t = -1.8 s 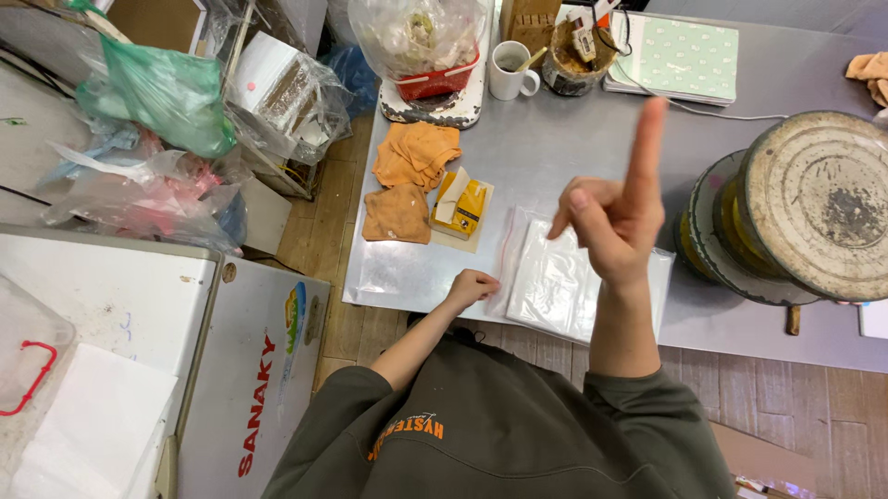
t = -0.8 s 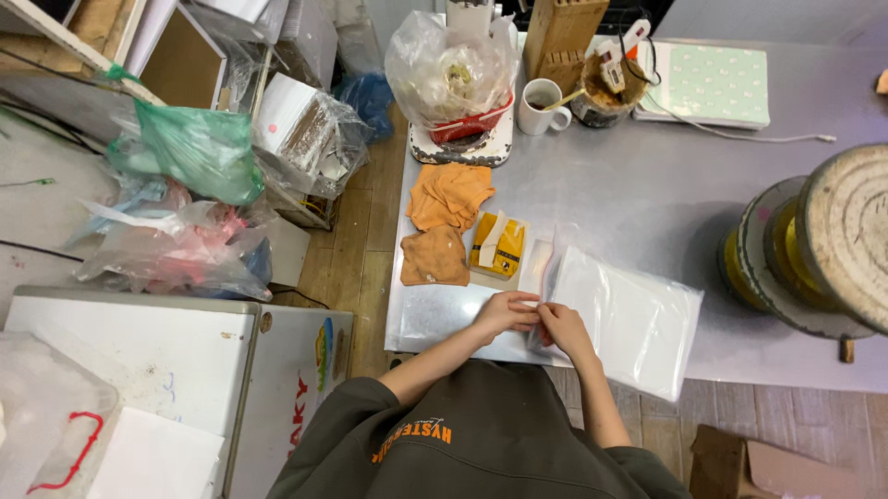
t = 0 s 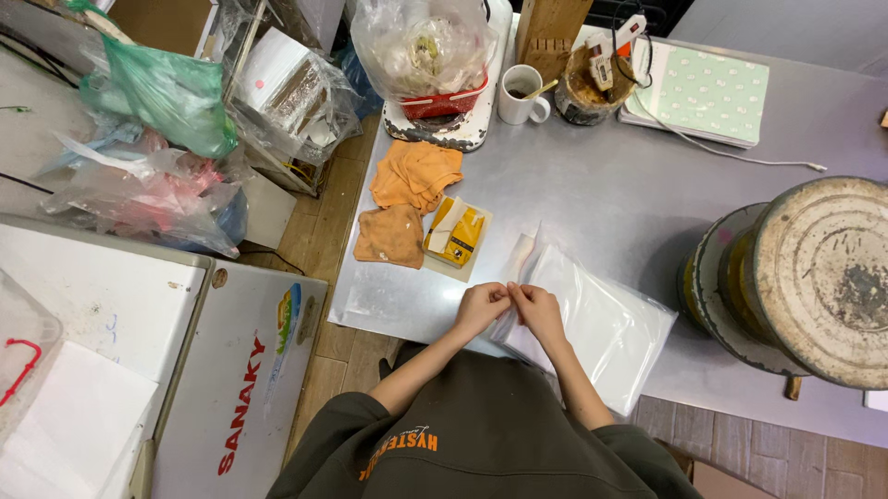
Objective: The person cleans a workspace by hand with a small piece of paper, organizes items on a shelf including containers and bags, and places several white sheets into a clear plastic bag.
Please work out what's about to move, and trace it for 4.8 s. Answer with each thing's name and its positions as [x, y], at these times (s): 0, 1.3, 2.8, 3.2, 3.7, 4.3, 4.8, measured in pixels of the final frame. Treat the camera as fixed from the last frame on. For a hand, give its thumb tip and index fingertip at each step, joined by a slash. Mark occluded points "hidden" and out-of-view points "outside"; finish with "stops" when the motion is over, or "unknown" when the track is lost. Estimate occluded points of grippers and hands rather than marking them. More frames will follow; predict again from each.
clear zip bag of white sheets: [586, 324] [567, 290] [573, 266] [576, 269] [581, 270] [571, 265] [571, 264]
left hand: [508, 298]/[507, 302] [495, 258]/[490, 244] [502, 260]/[486, 258] [514, 253]/[506, 256] [520, 260]/[517, 257] [489, 258]/[481, 243] [500, 248]/[497, 241]
right hand: [509, 286]/[510, 307] [502, 296]/[509, 310] [640, 273]/[667, 264] [640, 274]/[667, 266] [637, 268]/[672, 252] [538, 211]/[542, 208] [547, 207]/[556, 217]

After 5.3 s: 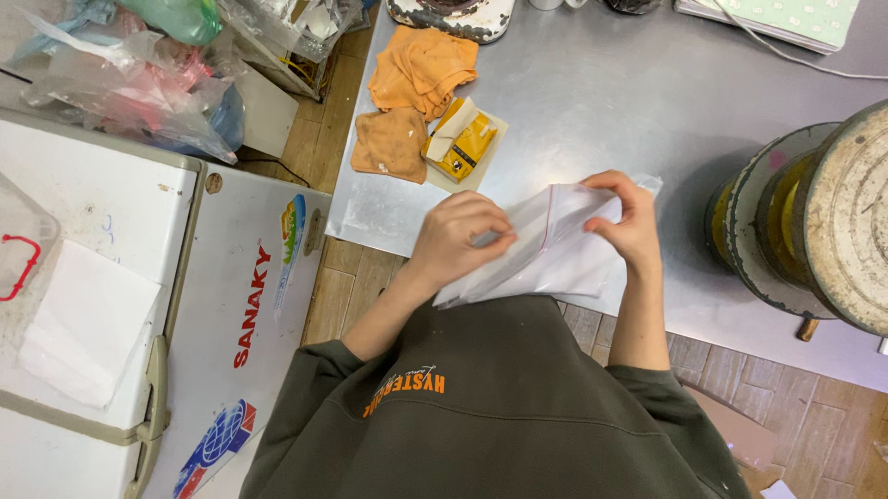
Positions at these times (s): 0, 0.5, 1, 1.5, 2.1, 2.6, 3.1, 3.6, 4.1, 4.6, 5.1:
clear zip bag of white sheets: [552, 247] [558, 242] [555, 233] [552, 221] [547, 220] [599, 245] [653, 311] outside stops
thin stack of white paper sheets: hidden hidden hidden hidden [542, 223] [474, 194] [426, 225] [357, 301] [315, 333] [314, 364] [299, 378]
left hand: [512, 238]/[501, 234] [471, 211]/[461, 199] [498, 201]/[502, 189] [467, 187]/[457, 179] [464, 194]/[455, 192] [420, 184]/[408, 182] [405, 218]/[407, 214] [298, 311]/[257, 287] [287, 330]/[281, 316] [282, 371]/[277, 351] [275, 387]/[271, 369]
right hand: [584, 216]/[592, 190] [533, 188]/[532, 184] [543, 175]/[546, 166] [619, 223]/[629, 211] [638, 216]/[642, 223] [674, 264]/[701, 259] [597, 289]/[638, 263] [424, 300]/[420, 292] [347, 363]/[348, 344] [338, 397]/[340, 385] [323, 418]/[329, 405]

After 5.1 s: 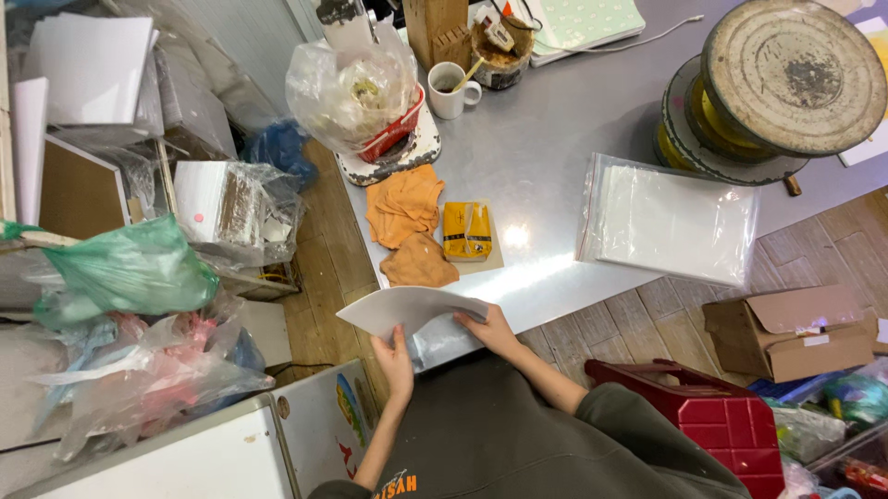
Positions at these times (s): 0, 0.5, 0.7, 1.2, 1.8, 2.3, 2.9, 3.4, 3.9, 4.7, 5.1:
thin stack of white paper sheets: [412, 305] [417, 312] [415, 311] [422, 283] [535, 39] outside outside outside outside outside outside
small yellow packet: [468, 230] [468, 230] [468, 230] [468, 230] [468, 230] outside outside outside stops
left hand: [397, 328]/[383, 319] [388, 333]/[374, 324] [391, 332]/[381, 327] [406, 313]/[397, 304] [399, 150]/[386, 140] [436, 12]/outside outside outside outside outside outside/[378, 1]
right hand: [456, 317]/[453, 306] [460, 308]/[455, 302] [457, 310]/[448, 300] [464, 288]/[463, 284] [557, 78]/[559, 81] outside outside outside outside outside outside

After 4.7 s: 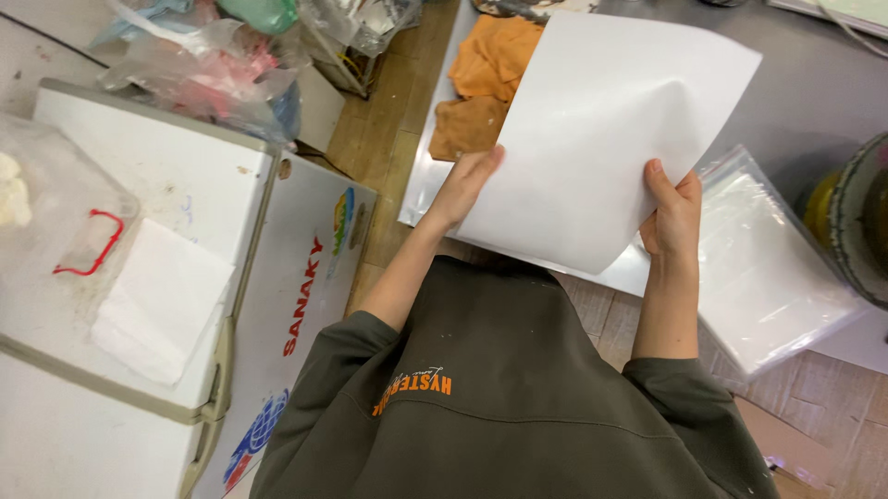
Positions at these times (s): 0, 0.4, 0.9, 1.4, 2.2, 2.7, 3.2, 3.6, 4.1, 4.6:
clear zip bag of white sheets: [760, 263] [760, 263] [792, 198] [881, 309] outside outside stops
thin stack of white paper sheets: [604, 141] [485, 130] [436, 196] [485, 185] [563, 167] [525, 170] [535, 177] [592, 181] [660, 204] [642, 181]
stack of worn metal cake turntables: [853, 222] [853, 222] [853, 222] [853, 222] [853, 222] [853, 222] outside outside stops
left hand: [495, 146]/[511, 173] [432, 184]/[430, 180] [399, 231]/[392, 222] [442, 222]/[436, 214] [498, 207]/[497, 202] [477, 211]/[475, 210] [482, 219]/[480, 216] [524, 217]/[522, 212] [608, 192]/[609, 175] [594, 179]/[587, 165]
right hand: [656, 160]/[648, 147] [601, 203]/[609, 182] [732, 277]/[749, 228] [877, 340]/[881, 298] outside [750, 215]/[733, 200] [828, 177]/[793, 154] [769, 161]/[733, 147] [665, 215]/[669, 202] [663, 199]/[665, 190]

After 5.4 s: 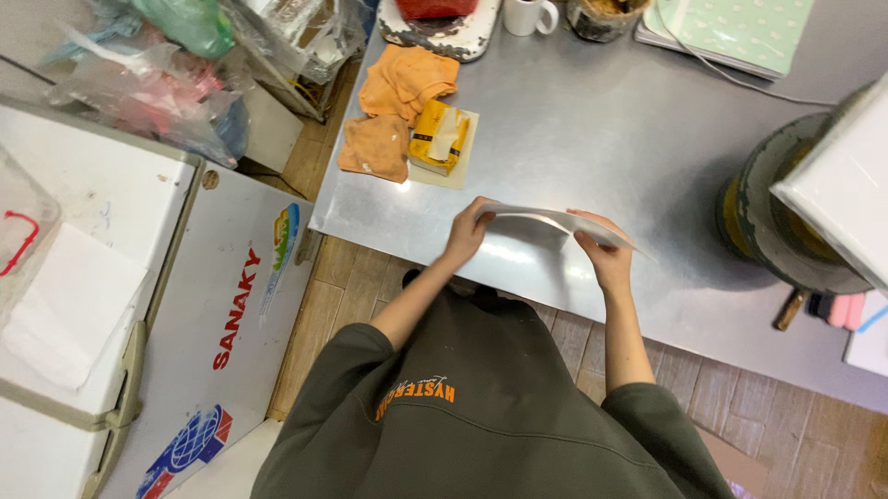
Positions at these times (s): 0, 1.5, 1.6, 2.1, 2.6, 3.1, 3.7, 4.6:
thin stack of white paper sheets: [558, 222] [627, 254] [644, 256] [640, 223] hidden hidden hidden hidden
left hand: [489, 209]/[490, 200] [505, 238]/[501, 224] [492, 241]/[492, 235] [432, 281]/[436, 276] [360, 374]/[369, 345] outside outside outside
right hand: [577, 230]/[582, 221] [652, 265]/[661, 269] [663, 267]/[674, 266] [606, 226]/[624, 208] [377, 454]/[352, 474] outside outside outside

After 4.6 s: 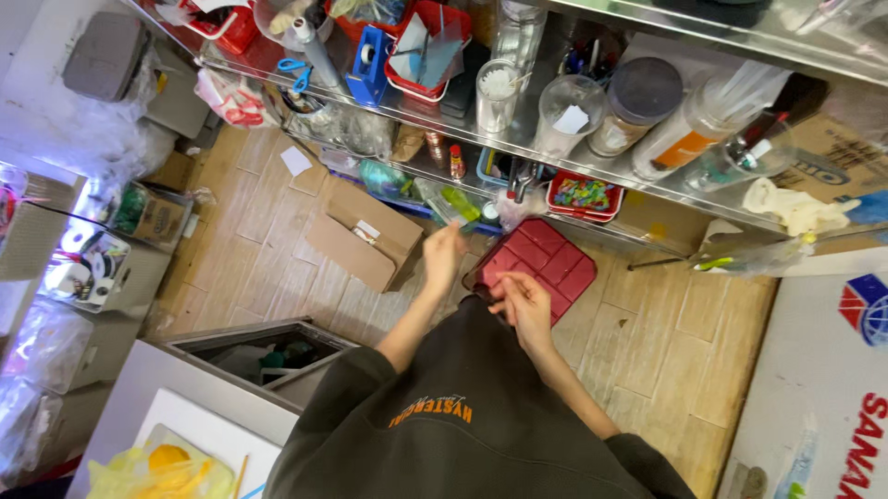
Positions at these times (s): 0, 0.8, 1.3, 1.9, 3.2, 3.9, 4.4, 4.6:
tall clear container with orange label: [694, 132] [694, 132] [694, 132] [694, 132] [694, 132] [694, 132] [708, 70] [631, 125]
left hand: [454, 227]/[460, 247] [482, 263]/[484, 243] [411, 226]/[415, 201] [377, 212]/[385, 202] [464, 264]/[471, 258] [603, 140]/[614, 113] [691, 94]/[716, 10] [635, 137]/[658, 52]
right hand: [511, 283]/[500, 282] [576, 314]/[574, 293] [506, 286]/[509, 266] [466, 270]/[474, 253] [523, 346]/[507, 347] [580, 357]/[564, 356] [641, 223]/[624, 223] [690, 157]/[689, 151]

